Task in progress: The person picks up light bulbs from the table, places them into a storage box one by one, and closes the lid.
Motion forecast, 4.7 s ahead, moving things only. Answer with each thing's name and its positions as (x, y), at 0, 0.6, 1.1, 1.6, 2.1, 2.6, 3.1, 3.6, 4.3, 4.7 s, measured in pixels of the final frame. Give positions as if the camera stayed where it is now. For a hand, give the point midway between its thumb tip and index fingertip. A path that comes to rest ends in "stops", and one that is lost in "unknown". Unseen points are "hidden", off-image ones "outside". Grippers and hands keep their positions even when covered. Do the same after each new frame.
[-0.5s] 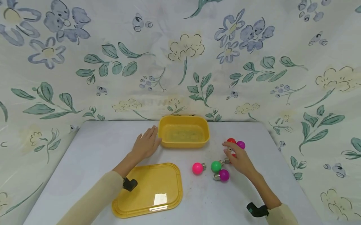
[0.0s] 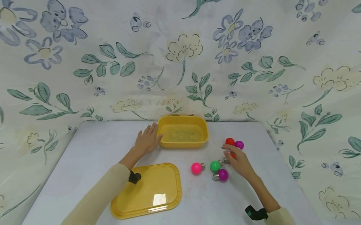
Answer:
purple light bulb: (222, 176) (222, 176) (222, 176) (222, 176) (222, 176) (222, 175) (222, 175) (222, 173) (218, 164) (213, 153)
right hand: (213, 149) (216, 157) (220, 166) (217, 172) (215, 172) (213, 172) (214, 172) (214, 172) (210, 163) (205, 151)

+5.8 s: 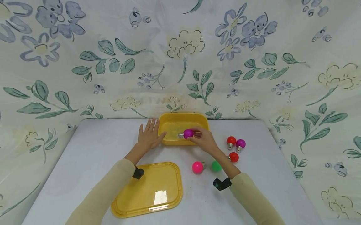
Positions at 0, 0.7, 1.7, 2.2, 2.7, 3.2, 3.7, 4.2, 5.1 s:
purple light bulb: (187, 134) (181, 133) (175, 135) (175, 135) (175, 136) stops
right hand: (180, 134) (173, 132) (167, 134) (167, 134) (167, 134) (167, 134) (167, 134) (168, 131) (186, 131)

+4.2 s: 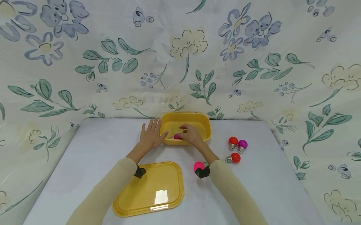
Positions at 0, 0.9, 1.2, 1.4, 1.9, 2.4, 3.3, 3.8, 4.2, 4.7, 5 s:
red light bulb: (234, 159) (234, 159) (234, 159) (234, 159) (234, 159) (234, 159) (234, 158) (234, 158) (236, 156) (235, 150) (233, 146)
right hand: (170, 131) (188, 131) (197, 135) (204, 139) (221, 148) (227, 154) (225, 155) (225, 156) (226, 154) (225, 149) (224, 145)

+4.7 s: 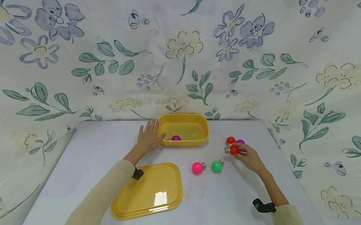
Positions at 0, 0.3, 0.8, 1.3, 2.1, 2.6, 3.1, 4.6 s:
red light bulb: (233, 150) (230, 146) (223, 138) (213, 131) (194, 129) (190, 133) (189, 135) (190, 138)
right hand: (223, 149) (221, 145) (214, 138) (203, 130) (184, 129) (182, 132) stops

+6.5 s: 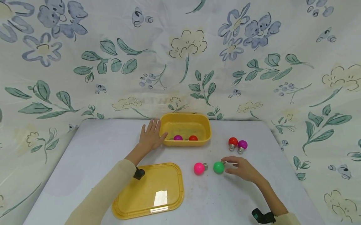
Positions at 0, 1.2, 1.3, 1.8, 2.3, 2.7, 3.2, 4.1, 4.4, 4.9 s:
green light bulb: (219, 167) (219, 166) (218, 166) (217, 164) (216, 161) (214, 155) (210, 149) (201, 137) (198, 135) (195, 130)
right hand: (213, 164) (211, 164) (211, 163) (210, 162) (210, 159) (208, 154) (203, 149) (195, 137) (192, 134) (189, 130)

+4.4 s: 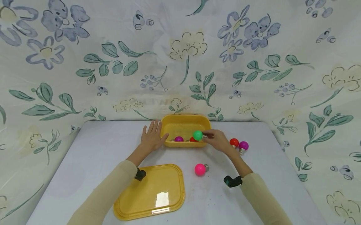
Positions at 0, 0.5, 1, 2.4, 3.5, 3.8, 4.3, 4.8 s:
green light bulb: (199, 136) (196, 131) (193, 131) (190, 134) stops
right hand: (193, 135) (190, 131) (187, 130) (184, 132) (184, 130) (185, 130) (189, 131) (193, 141)

